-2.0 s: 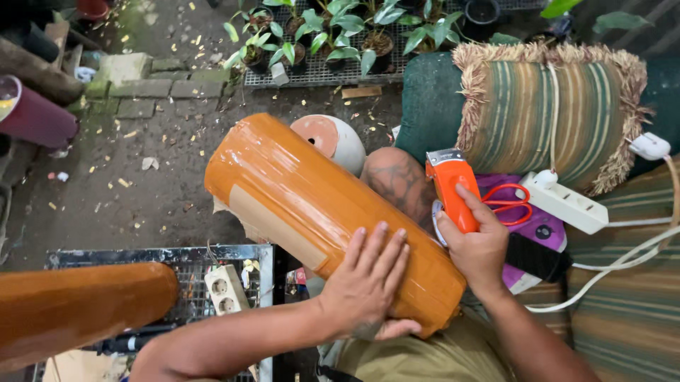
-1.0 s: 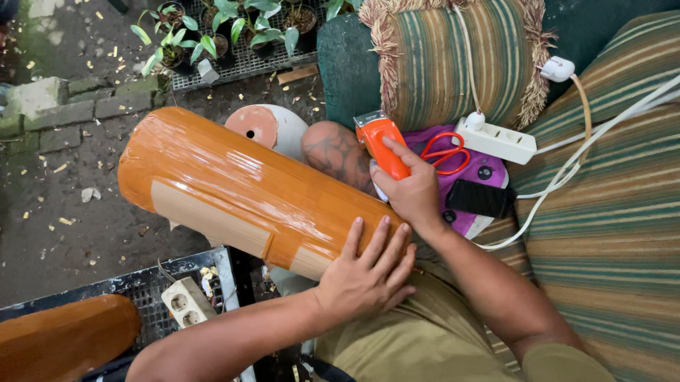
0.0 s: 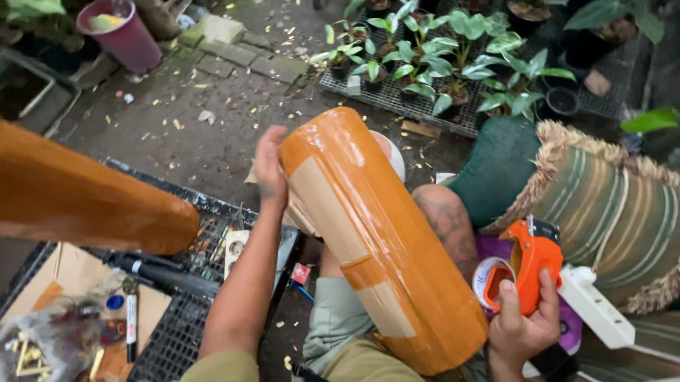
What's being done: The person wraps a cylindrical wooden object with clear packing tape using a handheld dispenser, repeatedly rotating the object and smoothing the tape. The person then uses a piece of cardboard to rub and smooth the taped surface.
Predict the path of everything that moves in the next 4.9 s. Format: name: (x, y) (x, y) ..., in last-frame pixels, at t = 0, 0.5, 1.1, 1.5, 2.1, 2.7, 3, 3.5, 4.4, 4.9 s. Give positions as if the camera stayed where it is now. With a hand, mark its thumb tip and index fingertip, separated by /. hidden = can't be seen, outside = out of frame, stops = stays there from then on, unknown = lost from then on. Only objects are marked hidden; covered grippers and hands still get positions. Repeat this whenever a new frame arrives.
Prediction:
cardboard cylinder wrapped in brown tape: (380, 242) (397, 239) (387, 233) (387, 233) (387, 233) (387, 233) (393, 224) (392, 222) (387, 226) (385, 228)
orange tape dispenser: (529, 265) (511, 268) (490, 286) (461, 334) (468, 268) (442, 207) (434, 205) (431, 201) (428, 206) (425, 211)
left hand: (273, 142)/(281, 127) (322, 111)/(329, 127) (399, 215)/(406, 186) (383, 333)/(448, 261) (427, 224)/(431, 227) (405, 73)/(393, 71) (383, 99)/(373, 99) (383, 102)/(374, 100) (374, 106)/(365, 106) (360, 102)/(365, 104)
right hand: (508, 284)/(539, 270) (502, 285)/(526, 270) (465, 311)/(500, 311) (483, 358)/(481, 358) (465, 305)/(458, 302) (425, 240)/(449, 201) (417, 236)/(438, 196) (419, 234)/(436, 193) (415, 240)/(432, 199) (413, 248)/(429, 206)

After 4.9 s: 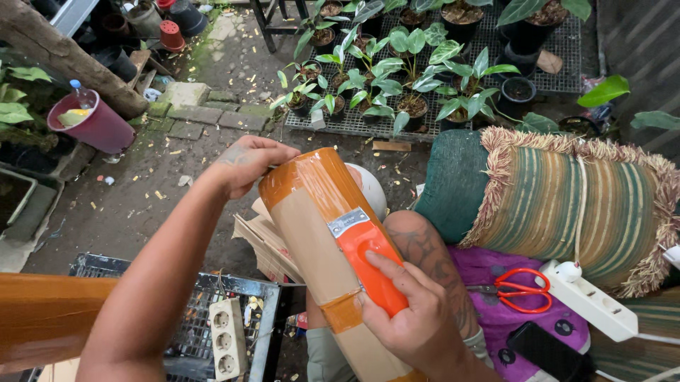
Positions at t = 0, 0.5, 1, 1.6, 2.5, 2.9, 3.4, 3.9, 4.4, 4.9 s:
cardboard cylinder wrapped in brown tape: (345, 278) (344, 278) (351, 268) (361, 266) (360, 268) (363, 268) (359, 263) (365, 265) (358, 262) (355, 253)
orange tape dispenser: (370, 260) (371, 262) (371, 255) outside outside outside outside (506, 290) (505, 284) (502, 280)
left hand: (293, 156)/(302, 155) (318, 121)/(302, 150) (329, 129)/(313, 147) (320, 130)/(299, 146) (322, 133)/(297, 150) (323, 132)/(298, 150) (318, 125)/(292, 144) (345, 217)/(346, 164) (413, 381)/(421, 286) outside
right hand: (367, 302)/(371, 254) (366, 302)/(372, 255) (365, 296)/(370, 251) outside outside outside outside (482, 314)/(515, 297) (481, 307)/(512, 289) (479, 301)/(507, 282)

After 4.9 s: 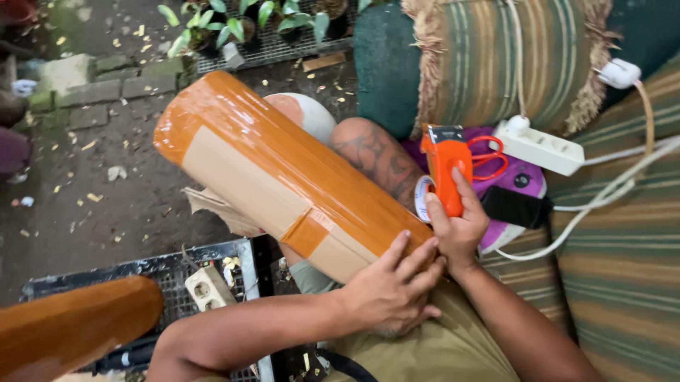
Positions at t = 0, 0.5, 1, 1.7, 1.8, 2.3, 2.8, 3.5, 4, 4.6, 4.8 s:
cardboard cylinder wrapped in brown tape: (297, 191) (301, 202) (314, 205) (272, 234) (272, 234) (272, 234) (272, 234) (299, 212) (303, 208) (295, 212) (298, 214)
orange tape dispenser: (448, 170) (448, 174) (448, 185) (409, 212) (402, 213) (325, 172) (316, 212) (307, 202) (307, 198) (306, 207) (306, 208)
left hand: (437, 317)/(433, 277) (285, 204)/(273, 173) (175, 117)/(189, 125) (322, 212)/(322, 170) (338, 222)/(336, 173) (260, 105)/(263, 110) (206, 57)/(203, 68) (228, 84)/(224, 87) (232, 85)/(226, 85) (193, 103)/(210, 95) (221, 92)/(208, 105)
right hand: (431, 198)/(453, 171) (435, 198)/(457, 170) (430, 211)/(454, 187) (407, 233)/(430, 229) (396, 240)/(418, 240) (326, 216)/(336, 183) (325, 257)/(327, 200) (308, 246)/(313, 186) (311, 241)/(312, 181) (315, 251)/(311, 193) (315, 250)/(309, 192)

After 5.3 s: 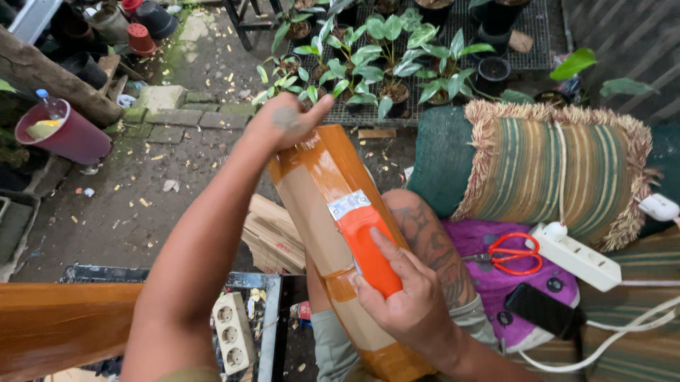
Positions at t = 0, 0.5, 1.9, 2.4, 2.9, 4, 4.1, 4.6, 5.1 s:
cardboard cylinder wrapped in brown tape: (348, 255) (348, 244) (357, 249) (347, 249) (363, 242) (341, 231) (340, 235) (342, 236) (338, 229)
orange tape dispenser: (367, 242) (362, 237) outside (554, 368) (511, 244) (461, 214) (461, 213) (466, 213) (469, 208)
left hand: (329, 104)/(299, 131) (328, 106)/(316, 113) (316, 123)/(306, 130) (285, 131)/(278, 140) (269, 126)/(264, 138) (354, 259)/(337, 192) (370, 281)/(352, 210) (430, 368)/(422, 284) (441, 358)/(457, 329)
right hand: (358, 281)/(374, 229) (356, 275)/(366, 226) outside outside/(553, 358) (489, 269)/(526, 252) (447, 236)/(471, 209) (446, 235)/(469, 208) (451, 229)/(476, 204) (456, 226)/(481, 199)

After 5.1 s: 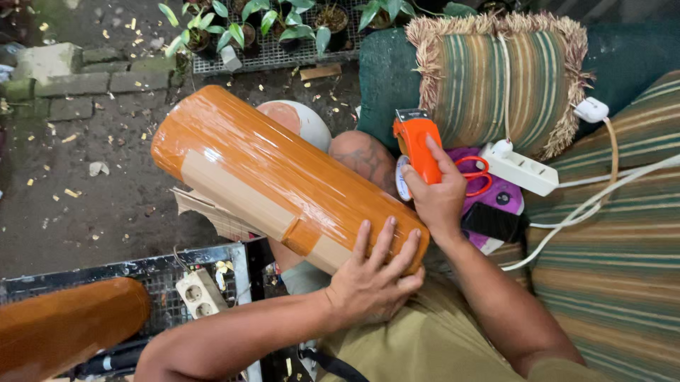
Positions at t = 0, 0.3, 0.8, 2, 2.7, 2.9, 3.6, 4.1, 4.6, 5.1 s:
cardboard cylinder wrapped in brown tape: (292, 191) (298, 186) (304, 203) (312, 212) stops
orange tape dispenser: (419, 149) (424, 148) (430, 156) (411, 180) (314, 206) (270, 176) (243, 189) (235, 184) (238, 179) (244, 184)
left hand: (406, 295)/(418, 267) (415, 310)/(412, 283) (265, 214)/(235, 188) (212, 154)/(197, 139) (251, 177)/(257, 178) (204, 113)/(204, 121) (184, 113)/(180, 112) (188, 113)/(187, 113) (188, 110)/(171, 96) (176, 133)/(186, 124)
right hand: (408, 169)/(430, 138) (412, 168)/(433, 139) (417, 173)/(440, 148) (404, 215)/(427, 192) (327, 232)/(319, 226) (286, 220)/(274, 182) (255, 228)/(241, 175) (241, 218)/(235, 166) (244, 215)/(236, 163) (252, 220)/(243, 172)

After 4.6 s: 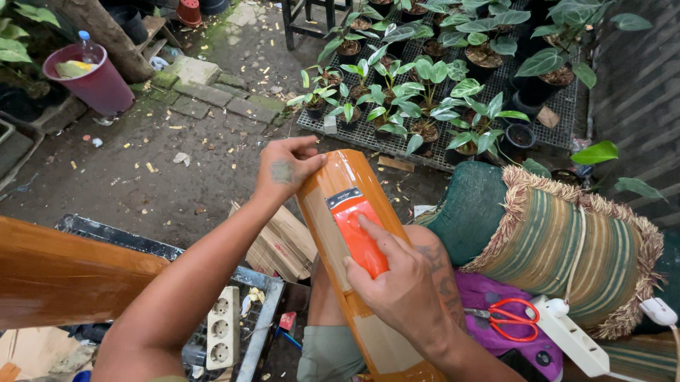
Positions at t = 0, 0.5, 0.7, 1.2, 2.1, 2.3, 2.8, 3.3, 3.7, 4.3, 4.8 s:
cardboard cylinder wrapped in brown tape: (372, 274) (367, 276) (369, 275) (369, 280) (368, 271) (376, 272) (367, 265) (366, 264) (378, 270) (387, 285) (385, 285)
orange tape dispenser: (359, 231) (359, 237) (359, 240) (365, 240) (409, 298) outside outside outside outside (515, 289) (507, 275)
left hand: (325, 156)/(315, 139) (303, 167)/(309, 162) (327, 161)/(323, 163) (363, 138)/(337, 153) (345, 142)/(328, 148) (345, 141)/(327, 147) (345, 145)/(327, 146) (346, 142)/(327, 146) (342, 141)/(325, 149) (340, 146)/(329, 159) (337, 193)/(340, 158)
right hand: (351, 264)/(363, 218) (353, 271)/(363, 226) (352, 271)/(362, 227) (358, 269)/(367, 225) (406, 340)/(411, 294) outside outside outside outside (494, 316)/(523, 298) (487, 301)/(513, 282)

